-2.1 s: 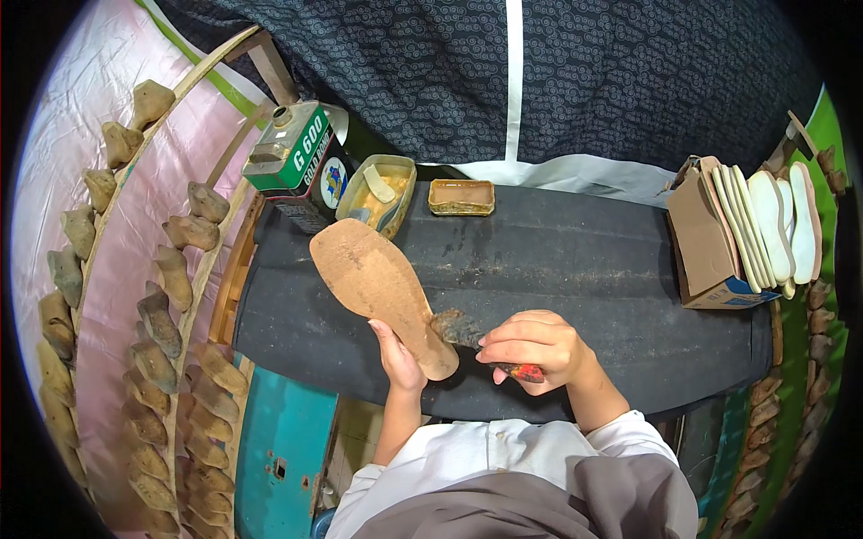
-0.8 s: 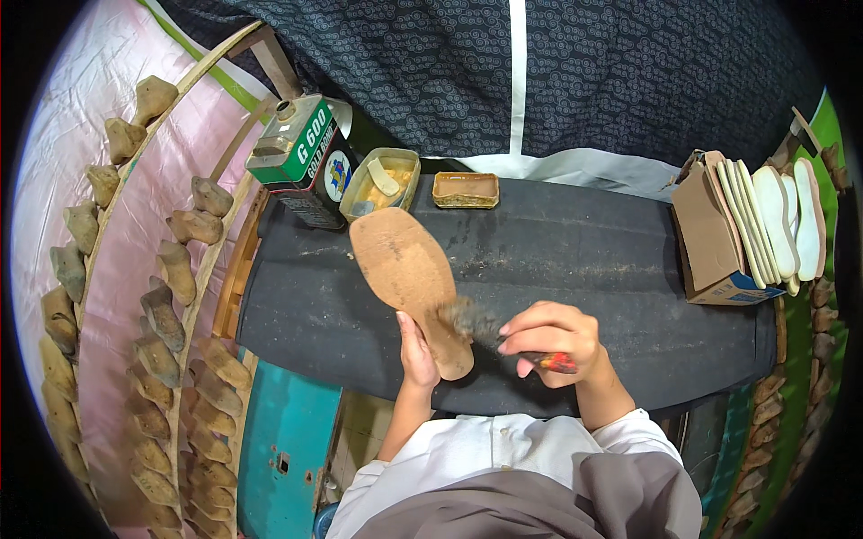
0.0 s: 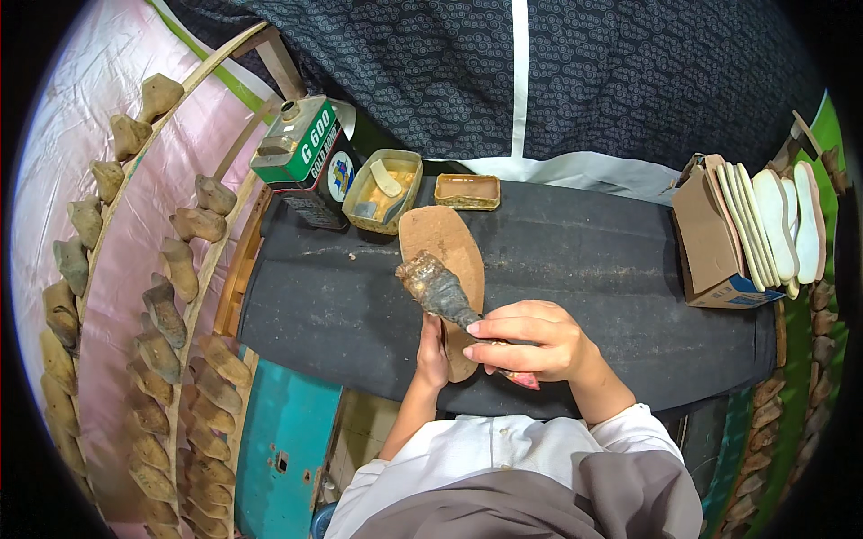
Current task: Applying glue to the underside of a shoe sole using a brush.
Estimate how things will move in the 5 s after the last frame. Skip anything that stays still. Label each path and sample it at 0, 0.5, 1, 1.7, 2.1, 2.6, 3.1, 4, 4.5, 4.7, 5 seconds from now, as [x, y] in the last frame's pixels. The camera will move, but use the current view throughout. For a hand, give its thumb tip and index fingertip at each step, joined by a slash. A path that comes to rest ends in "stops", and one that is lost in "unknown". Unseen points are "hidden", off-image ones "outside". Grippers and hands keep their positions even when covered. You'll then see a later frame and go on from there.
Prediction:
tan shoe sole: [450, 280] [452, 281] [444, 283] [415, 280] [419, 284] [423, 284] [413, 286] [392, 296] [391, 296] [392, 294] [390, 289]
red-handled glue brush: [469, 321] [462, 329] [476, 345] [483, 347] [488, 345] [495, 332] [491, 326] [499, 198] [492, 196] [496, 191] [495, 216]
left hand: [422, 315]/[450, 304] [421, 320]/[452, 312] [428, 319]/[446, 304] [396, 313]/[416, 292] [404, 313]/[423, 287] [409, 313]/[425, 286] [402, 314]/[420, 290] [376, 320]/[416, 299] [378, 319]/[418, 301] [378, 317]/[419, 299] [375, 307]/[416, 289]
right hand: [484, 362]/[479, 355] [482, 367]/[472, 359] [488, 381]/[482, 366] [501, 372]/[487, 357] [504, 368]/[494, 355] [509, 361]/[500, 347] [507, 356]/[497, 343] [503, 205]/[498, 194] [500, 205]/[492, 195] [505, 200]/[497, 187] [506, 232]/[500, 216]

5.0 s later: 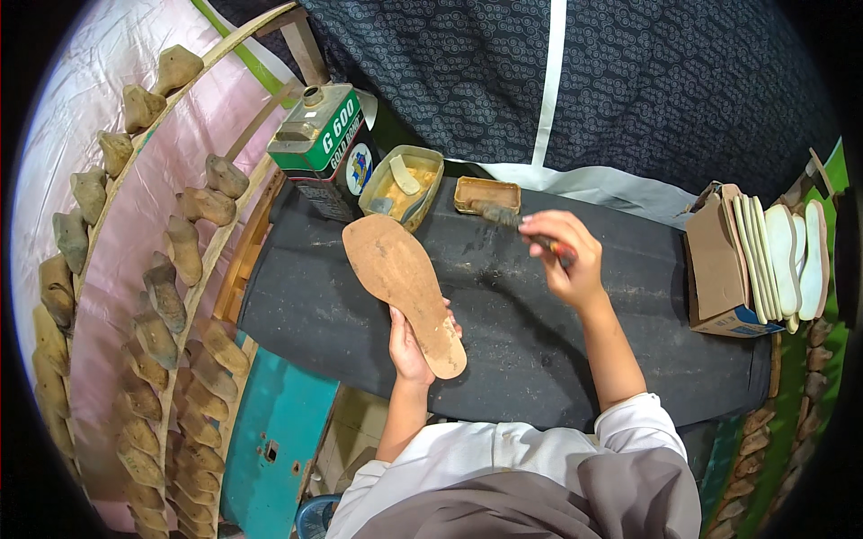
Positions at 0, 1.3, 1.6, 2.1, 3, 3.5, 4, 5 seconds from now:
tan shoe sole: [405, 290] [416, 273] [414, 271] [411, 274] [404, 273] [395, 275] [385, 281] [375, 289]
red-handled glue brush: [523, 228] [493, 371] [501, 391] [521, 383] [510, 359] [508, 377] stops
left hand: [388, 308]/[432, 292] [398, 296]/[448, 279] [396, 296]/[448, 278] [394, 294]/[442, 277] [387, 299]/[429, 275] [384, 298]/[426, 275] [373, 303]/[413, 275] [358, 312]/[393, 276]
right hand: [532, 244]/[529, 228] [508, 399]/[501, 386] [517, 415]/[510, 403] [535, 404]/[525, 397] [524, 391]/[519, 380] [522, 400]/[514, 392] [522, 406]/[513, 401] [527, 405]/[509, 400]

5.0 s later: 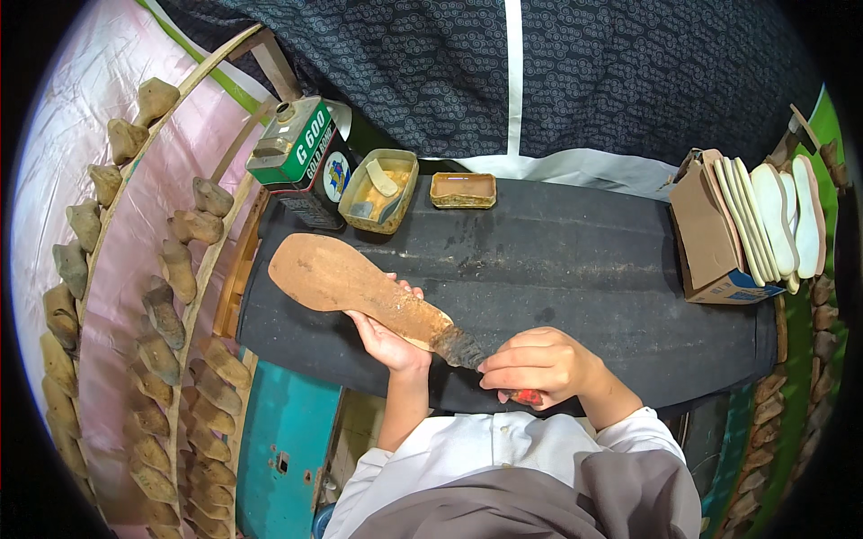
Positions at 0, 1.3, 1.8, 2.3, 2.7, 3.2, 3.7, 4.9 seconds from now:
tan shoe sole: [356, 288] [353, 294] [354, 294] [359, 293] [362, 292] [364, 292] [363, 292] [374, 286]
red-handled glue brush: [485, 364] [490, 362] [493, 366] [501, 349] [504, 367] [498, 368] [503, 346] [487, 350]
left hand: [342, 312]/[372, 274] [335, 315]/[366, 278] [337, 316]/[370, 280] [340, 315]/[373, 280] [342, 314]/[374, 279] [347, 312]/[376, 277] [347, 313]/[380, 277] [361, 310]/[388, 273]
right hand: [511, 389]/[490, 384] [513, 383]/[492, 376] [517, 384]/[497, 377] [525, 372]/[506, 362] [514, 392]/[510, 380] [513, 391]/[505, 378] [514, 374]/[507, 360] [485, 353]/[487, 342]

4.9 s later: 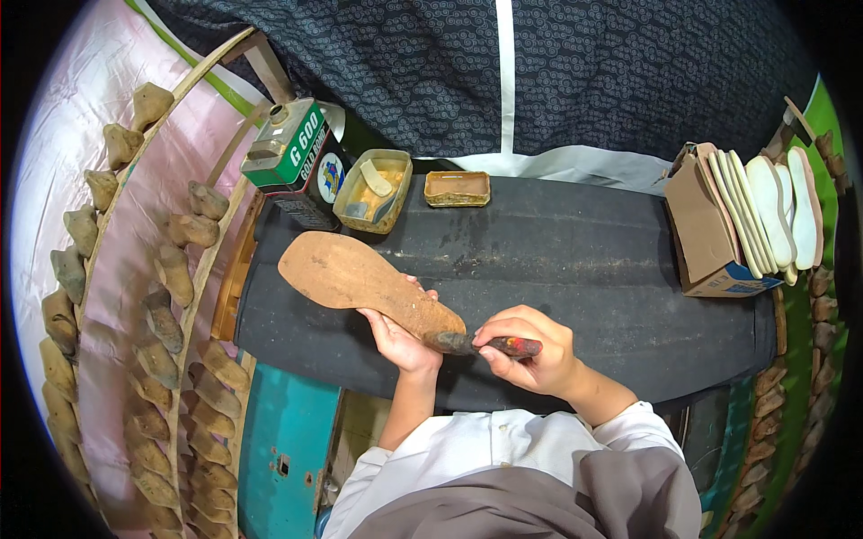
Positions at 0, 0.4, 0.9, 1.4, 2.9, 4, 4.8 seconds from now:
red-handled glue brush: [483, 346] [486, 346] [487, 350] [486, 356] [483, 368] [500, 344] [495, 358]
left hand: [357, 310]/[383, 272] [354, 313]/[381, 275] [357, 315]/[381, 276] [353, 315]/[372, 276] [346, 309]/[386, 275] [351, 306]/[388, 274] [363, 302]/[405, 275]
right hand: [481, 349]/[482, 338] [483, 347]/[485, 338] [483, 360]/[485, 346] [484, 368]/[484, 356] [487, 384]/[491, 373] [499, 361]/[502, 351] [496, 374]/[495, 360]

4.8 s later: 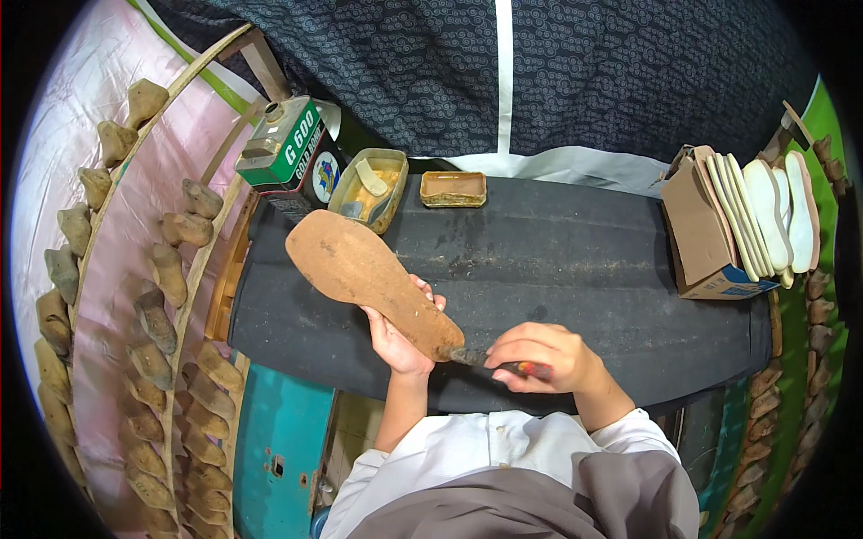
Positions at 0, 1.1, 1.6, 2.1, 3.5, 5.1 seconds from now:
tan shoe sole: [372, 280] [400, 274] [399, 282] [392, 297] [444, 478] outside
red-handled glue brush: [494, 362] [495, 339] [498, 208] [471, 191] [454, 195] [454, 195]
left hand: [357, 304]/[400, 277] [384, 300]/[433, 281] [383, 306]/[436, 292] [377, 320]/[427, 303] [415, 527]/[398, 488] outside
right hand: [493, 378]/[492, 364] [502, 341]/[504, 329] [507, 223]/[507, 207] [474, 196]/[467, 188] [516, 461]/[497, 432] [397, 523]/[377, 520]

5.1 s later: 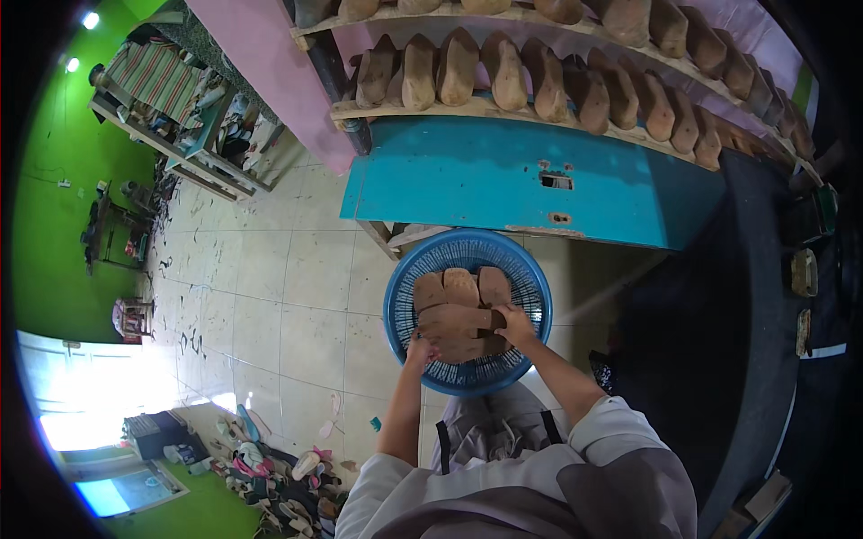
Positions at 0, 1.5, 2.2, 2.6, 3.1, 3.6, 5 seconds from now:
tan shoe sole: [457, 321] [486, 317] hidden hidden hidden hidden hidden
left hand: [429, 343]/[419, 327] [545, 339]/[545, 332] [693, 478]/[692, 476] [725, 487]/[722, 488] [760, 455]/[756, 457] [766, 431]/[763, 433] [776, 376]/[775, 359]
right hand: [498, 335]/[496, 310] [621, 408]/[630, 413] outside unknown

